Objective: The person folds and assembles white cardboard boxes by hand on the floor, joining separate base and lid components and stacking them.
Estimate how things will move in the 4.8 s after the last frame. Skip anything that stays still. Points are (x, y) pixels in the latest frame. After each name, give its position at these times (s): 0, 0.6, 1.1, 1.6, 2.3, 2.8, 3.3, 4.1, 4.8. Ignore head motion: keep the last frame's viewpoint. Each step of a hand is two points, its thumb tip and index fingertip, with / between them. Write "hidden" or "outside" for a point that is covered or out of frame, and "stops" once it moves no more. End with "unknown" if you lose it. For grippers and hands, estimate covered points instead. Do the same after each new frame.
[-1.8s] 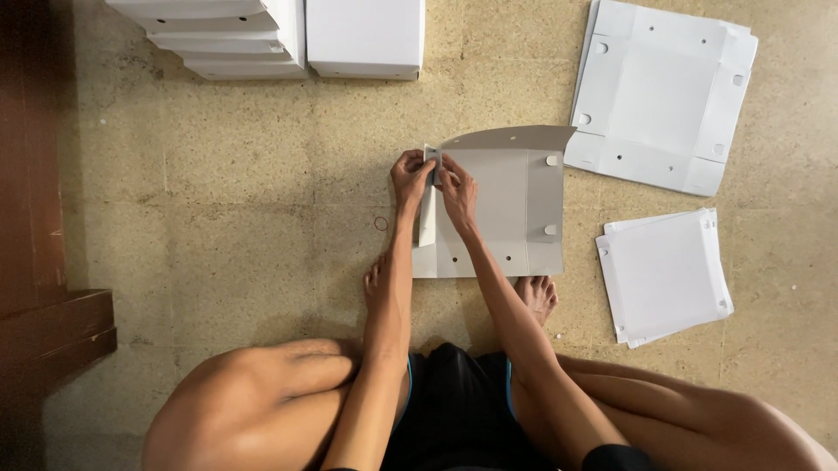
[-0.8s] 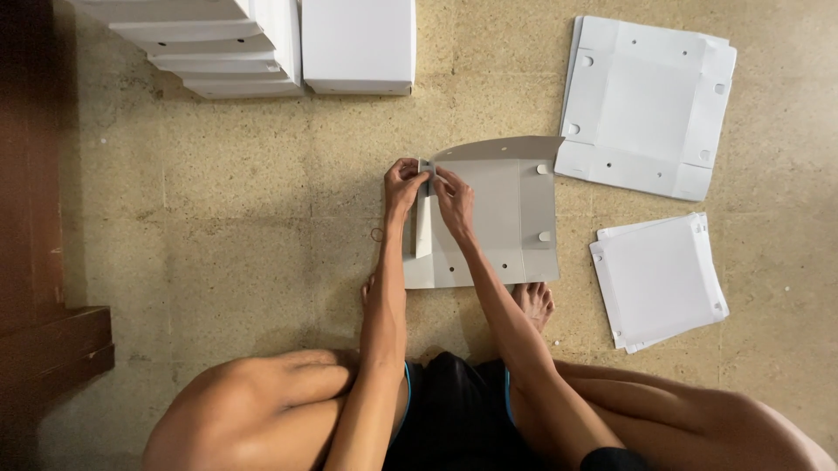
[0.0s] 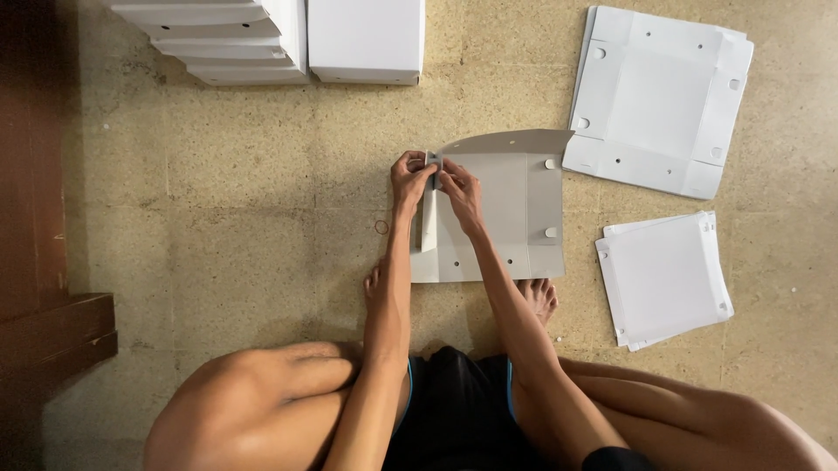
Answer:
white and grey cardboard box base: (491, 211) (491, 210) (489, 209) (492, 209) (492, 205) (491, 205) (491, 206) (466, 186) (457, 187)
left hand: (438, 165)/(431, 159) (437, 166)/(429, 159) (437, 160)/(428, 155) (438, 162)/(430, 155) (442, 160)/(428, 154) (432, 163)/(427, 155) (430, 159)/(428, 155) (426, 128)/(419, 99) (545, 145)/(537, 124)
right hand: (438, 170)/(440, 158) (442, 172)/(443, 159) (435, 167)/(441, 152) (437, 171)/(443, 150) (438, 155)/(437, 154) (438, 157)/(437, 151) (435, 156)/(433, 153) (507, 168)/(529, 150) (505, 168)/(532, 150)

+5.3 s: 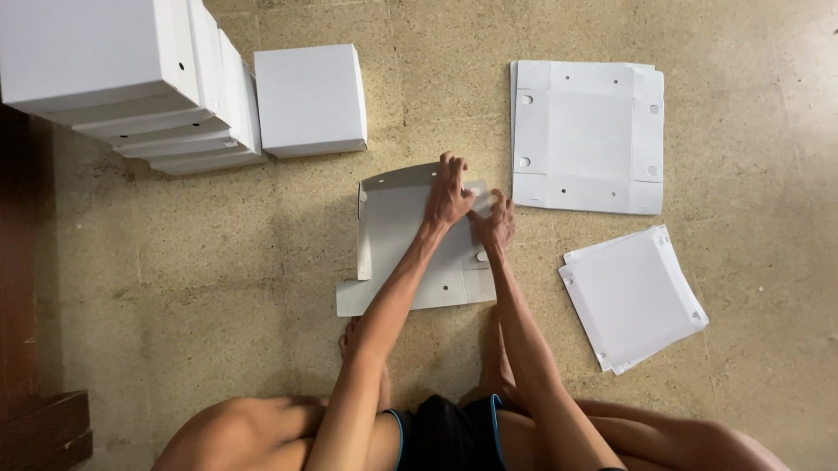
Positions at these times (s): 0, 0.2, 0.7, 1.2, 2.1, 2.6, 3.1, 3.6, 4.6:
left hand: (467, 192)/(463, 174) (457, 207)/(456, 182) (453, 209)/(444, 184) (451, 206)/(451, 180) (455, 214)/(456, 180) (455, 220)/(457, 181) (469, 215)/(460, 184) (456, 187)/(462, 175) (460, 182)/(462, 182)
right hand: (467, 211)/(493, 190) (467, 210)/(488, 193) (471, 190)/(471, 191) (461, 188)/(459, 193) (464, 186)/(466, 187) (469, 185)/(470, 179) (469, 186)/(467, 182) (471, 188)/(468, 182) (470, 185)/(475, 176)

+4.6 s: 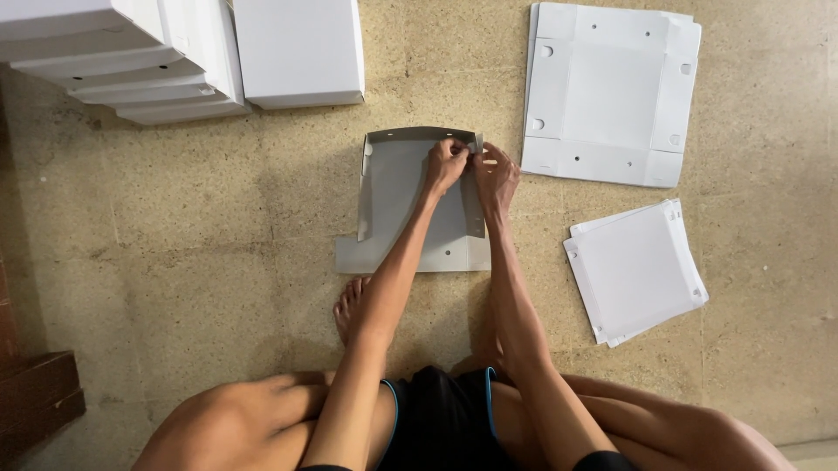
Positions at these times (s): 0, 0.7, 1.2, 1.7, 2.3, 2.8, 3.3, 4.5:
white and grey cardboard box base: (418, 198) (420, 195) (420, 195) (432, 176) (428, 175) (424, 172) (425, 175) (426, 159)
left hand: (466, 150)/(468, 149) (466, 149)/(469, 151) (465, 159)/(463, 157) (377, 184)/(340, 167) (375, 200)/(350, 201) (374, 205)/(355, 205) (376, 200)/(364, 205) (392, 191)/(365, 177)
right hand: (477, 154)/(483, 143) (476, 144)/(477, 145) (477, 145)/(479, 142) (491, 129)/(492, 125) (491, 212)/(522, 200) (481, 218)/(515, 208) (484, 221)/(494, 214) (487, 173)/(493, 181)

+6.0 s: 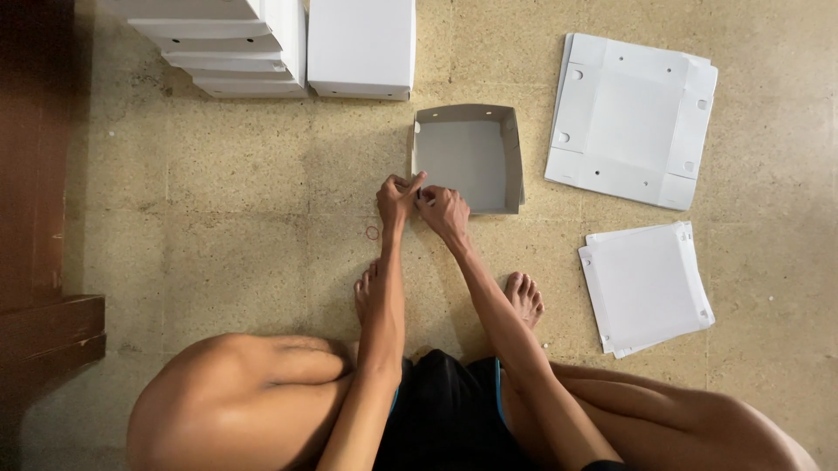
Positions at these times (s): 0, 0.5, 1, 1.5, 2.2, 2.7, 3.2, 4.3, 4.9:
left hand: (426, 175)/(410, 188) (415, 187)/(408, 178) (421, 187)/(411, 178) (423, 188)/(412, 181) (425, 189)/(415, 182) (425, 188)/(407, 178) (426, 183)/(405, 174) (430, 185)/(414, 185) (421, 198)/(410, 190)
right hand: (421, 202)/(422, 197) (429, 192)/(429, 185) (429, 193)/(429, 182) (428, 192)/(427, 183) (425, 192)/(427, 184) (426, 191)/(426, 182) (426, 189)/(428, 180) (427, 191)/(423, 186) (425, 190)/(421, 193)

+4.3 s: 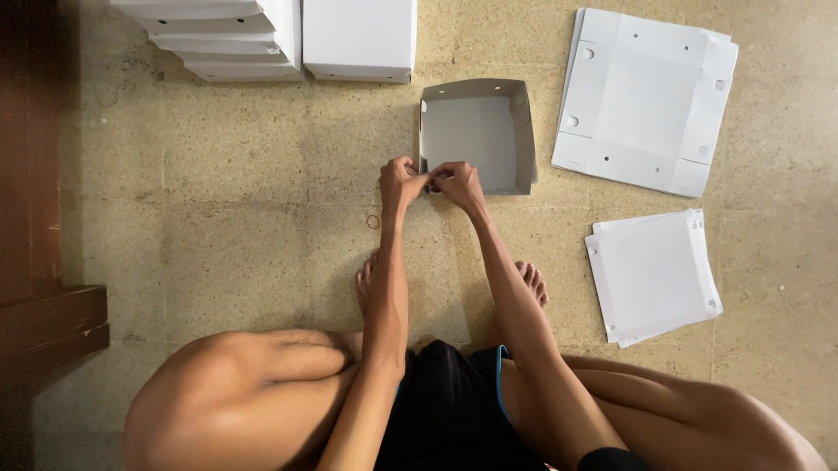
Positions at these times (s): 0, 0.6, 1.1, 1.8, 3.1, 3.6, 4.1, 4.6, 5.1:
white and grey cardboard box base: (477, 137) (477, 146) (472, 152) (473, 150) (472, 149) (472, 150) (455, 158) (447, 156) (444, 154)
left hand: (437, 174)/(421, 174) (428, 188)/(417, 179) (414, 186)/(410, 176) (415, 183)/(412, 180) (424, 175)/(412, 179) (420, 181)/(412, 175) (479, 177)/(465, 148) (504, 194)/(492, 167) (495, 189)/(488, 168)
right hand: (434, 180)/(430, 175) (431, 179)/(428, 182) (424, 179)/(423, 185) (424, 181)/(423, 183) (425, 180)/(423, 179) (428, 186)/(419, 185) (520, 172)/(535, 162) (502, 188)/(503, 191) (494, 189)/(496, 199)

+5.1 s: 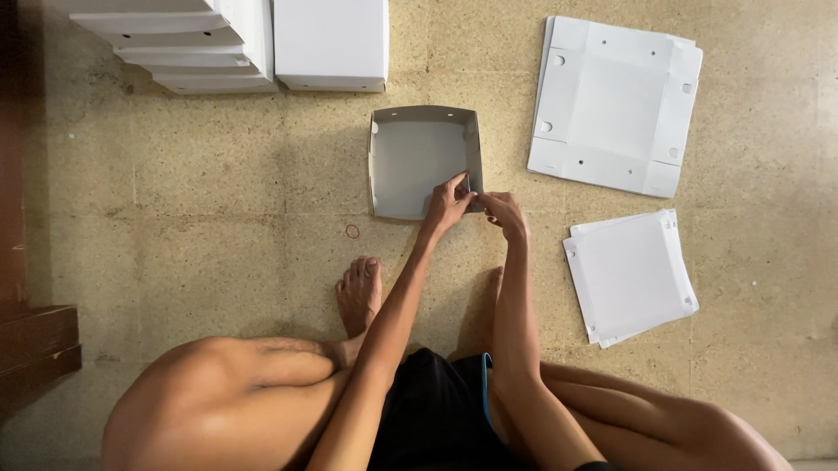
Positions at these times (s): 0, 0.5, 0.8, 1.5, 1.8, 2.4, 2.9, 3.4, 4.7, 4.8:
left hand: (476, 196)/(469, 175) (476, 196)/(466, 192) (477, 198)/(470, 192) (474, 193)/(470, 184) (472, 194)/(468, 187) (472, 195)/(468, 188) (466, 189)/(469, 183) (467, 194)/(472, 188) stops

